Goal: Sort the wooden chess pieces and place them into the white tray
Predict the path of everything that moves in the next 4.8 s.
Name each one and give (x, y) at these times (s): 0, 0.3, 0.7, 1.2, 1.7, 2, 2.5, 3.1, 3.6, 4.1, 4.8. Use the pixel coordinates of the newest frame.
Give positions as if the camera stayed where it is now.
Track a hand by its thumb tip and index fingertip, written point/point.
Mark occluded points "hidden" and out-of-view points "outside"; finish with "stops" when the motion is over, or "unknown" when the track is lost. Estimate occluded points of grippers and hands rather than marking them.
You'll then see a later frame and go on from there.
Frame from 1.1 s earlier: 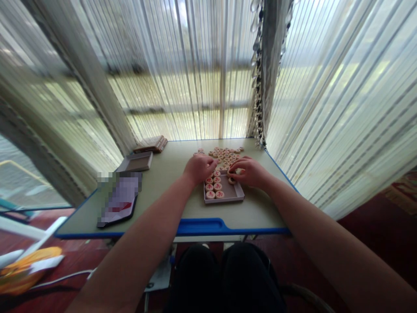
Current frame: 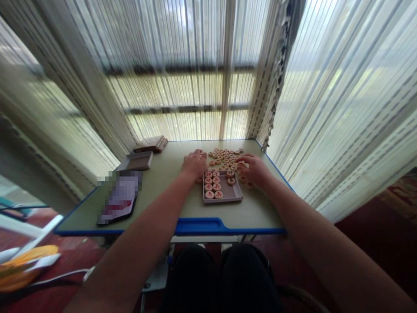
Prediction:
left hand: (206, 154)/(205, 157) (202, 154)/(204, 157) (204, 151)/(205, 152) (201, 147)/(200, 150) (208, 151)/(206, 157) (209, 151)/(207, 159) (211, 152)/(210, 162) (210, 152)/(213, 161) (227, 170)/(224, 168) (216, 163)/(217, 158) (213, 162)/(216, 161)
right hand: (239, 166)/(235, 165) (239, 167)/(235, 168) (235, 166)/(235, 167) (238, 163)/(235, 160) (235, 165)/(234, 164) (232, 167)/(235, 168) (237, 168)/(237, 165) (238, 169)/(235, 166) (236, 178)/(229, 167) (235, 184)/(231, 182) (233, 183)/(230, 183)

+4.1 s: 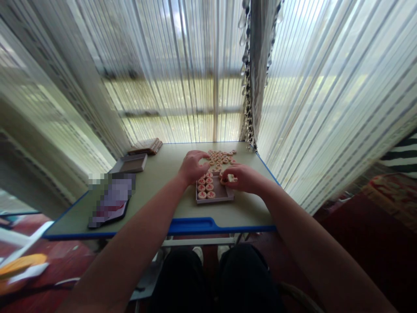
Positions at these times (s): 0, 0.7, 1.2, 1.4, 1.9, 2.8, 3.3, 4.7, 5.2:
round wooden chess piece: hidden hidden hidden hidden hidden hidden (235, 169) (226, 189) (225, 191)
left hand: (209, 163)/(211, 159) (206, 162)/(209, 162) (208, 163)/(213, 164) (207, 161)/(212, 164) (208, 163)/(212, 164) (199, 169)/(209, 165) (199, 171)/(206, 170) (203, 165)/(203, 166) (205, 167)/(207, 168)
right hand: (228, 184)/(224, 182) (225, 183)/(223, 183) (227, 179)/(224, 178) (229, 177)/(226, 176) (222, 164)/(219, 168) (231, 169)/(231, 166) (233, 167)/(232, 166) (227, 194)/(223, 193) (226, 191)/(224, 192)

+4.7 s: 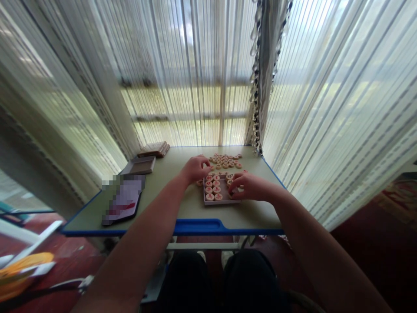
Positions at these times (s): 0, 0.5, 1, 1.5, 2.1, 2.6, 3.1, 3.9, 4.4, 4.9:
left hand: (210, 168)/(209, 169) (212, 170)/(213, 170) (212, 167)/(212, 170) (202, 161)/(202, 162) (201, 163)/(203, 163) (193, 169)/(194, 170) (195, 167)/(195, 168) (205, 161)/(205, 161) (215, 166)/(214, 165) (214, 166)/(214, 162)
right hand: (233, 196)/(230, 196) (233, 194)/(231, 195) (232, 187)/(231, 187) (244, 171)/(243, 171) (240, 165)/(240, 162) (240, 167)/(237, 166) (244, 168)/(241, 167) (236, 171)/(238, 171) (233, 189)/(232, 184) (232, 191)/(232, 187)

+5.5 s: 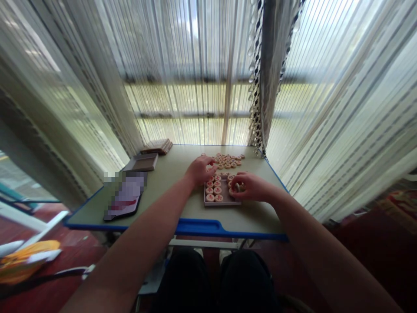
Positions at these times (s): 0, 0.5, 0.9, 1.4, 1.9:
round wooden chess piece: hidden hidden (233, 169) (233, 169) (238, 181)
left hand: (216, 167)/(216, 164) (204, 156)/(203, 157) (205, 156)/(206, 157) (208, 156)/(210, 157) (230, 170)/(231, 170)
right hand: (233, 194)/(233, 190) (242, 171)/(244, 170) (244, 169)/(242, 166) (235, 166)/(239, 167) (238, 183)/(243, 181)

